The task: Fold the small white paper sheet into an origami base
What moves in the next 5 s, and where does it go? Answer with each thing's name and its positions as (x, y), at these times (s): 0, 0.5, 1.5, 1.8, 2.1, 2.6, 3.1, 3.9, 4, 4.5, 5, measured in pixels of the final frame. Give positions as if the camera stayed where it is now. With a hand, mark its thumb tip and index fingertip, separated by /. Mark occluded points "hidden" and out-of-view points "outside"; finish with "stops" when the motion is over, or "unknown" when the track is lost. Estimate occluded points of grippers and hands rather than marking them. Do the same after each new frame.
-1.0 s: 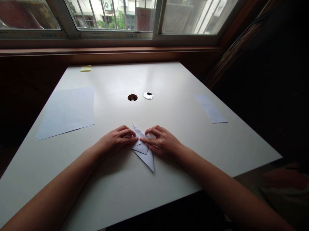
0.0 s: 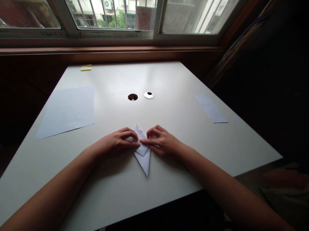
left hand: (132, 148)/(142, 147) (132, 147)/(143, 145) (132, 146)/(142, 145) (129, 143)/(141, 140) (129, 143)/(141, 140) (128, 143)/(141, 140) (129, 144)/(141, 141) (129, 144)/(141, 137) (129, 144)/(140, 138) (130, 143)/(141, 133) (132, 143)/(141, 129)
right hand: (149, 146)/(141, 142) (149, 146)/(141, 142) (148, 140)/(141, 131) (148, 140)/(141, 132) (148, 140)/(142, 132) (146, 140)/(141, 133) (146, 140)/(140, 131) (148, 141)/(141, 135) stops

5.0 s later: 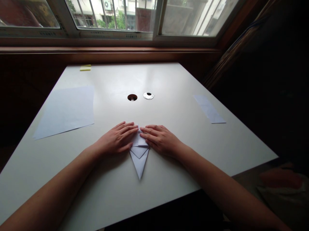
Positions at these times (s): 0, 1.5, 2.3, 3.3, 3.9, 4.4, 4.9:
folded white origami paper: (140, 150) (137, 151) (137, 151) (139, 145) (142, 131) (142, 126) (141, 126)
left hand: (131, 143)/(140, 130) (132, 139)/(139, 129) (132, 139)/(139, 128) (131, 136)/(133, 126) (130, 134)/(132, 129) (130, 140)/(140, 136) (129, 145)/(141, 142)
right hand: (147, 141)/(140, 135) (145, 143)/(138, 137) (150, 150)/(141, 147) (151, 150)/(144, 141) (155, 136)/(145, 135) (151, 133)/(145, 130) (150, 129)/(143, 127)

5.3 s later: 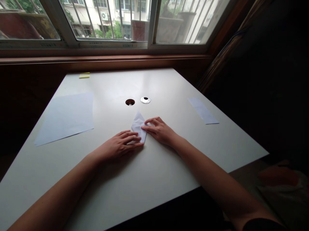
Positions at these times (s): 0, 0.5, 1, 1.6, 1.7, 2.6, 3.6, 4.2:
left hand: (132, 150)/(144, 145) (134, 151)/(145, 146) (134, 151)/(144, 149) (134, 149)/(145, 145) (135, 150)/(145, 146) (135, 152)/(145, 148) (129, 141)/(133, 138) (131, 140)/(134, 133)

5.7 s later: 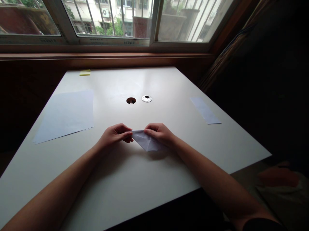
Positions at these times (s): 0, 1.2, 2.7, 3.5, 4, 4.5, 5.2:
folded white origami paper: (147, 140) (142, 131) (143, 137) (142, 136) (142, 135) (141, 134) (137, 127)
left hand: (132, 133)/(132, 132) (135, 151)/(140, 144) (136, 156)/(145, 156) (137, 159)/(146, 157) (138, 159)/(150, 155) (137, 156)/(149, 156) (137, 149)/(146, 143)
right hand: (145, 132)/(145, 135) (153, 131)/(146, 132) (146, 136)/(147, 136) (145, 133)/(147, 135) (145, 133)/(147, 135) (144, 132)/(146, 132) (145, 130)/(150, 130)

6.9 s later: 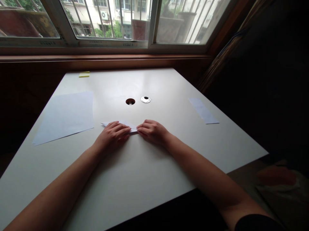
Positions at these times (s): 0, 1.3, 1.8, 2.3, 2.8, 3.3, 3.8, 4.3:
folded white origami paper: (126, 126) (132, 128) (130, 127) (128, 126) (129, 126) (133, 131) (132, 131) (132, 127)
right hand: (140, 132)/(138, 133) (145, 129)/(141, 129) (146, 129)/(143, 129) (147, 128)/(146, 127) (147, 129)/(143, 121) (141, 133)/(138, 131) (141, 132)/(137, 130) (147, 128)/(143, 126)

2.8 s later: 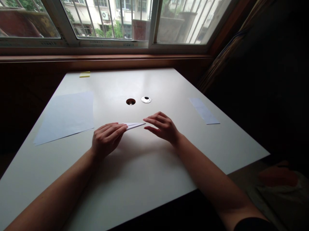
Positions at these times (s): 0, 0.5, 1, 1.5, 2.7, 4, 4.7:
folded white origami paper: (129, 126) (133, 132) (132, 132) (132, 127) (134, 132) (134, 128) (134, 127)
left hand: (123, 133)/(130, 128) (127, 137)/(132, 132) (127, 137)/(131, 135) (124, 135)/(127, 133) (128, 136)/(133, 130) (134, 152)/(143, 147) (135, 151)/(142, 148)
right hand: (147, 129)/(143, 121) (141, 133)/(138, 131) (142, 133)/(137, 131) (148, 128)/(143, 126) (140, 135)/(136, 133) (141, 133)/(137, 130) (141, 132)/(138, 130)

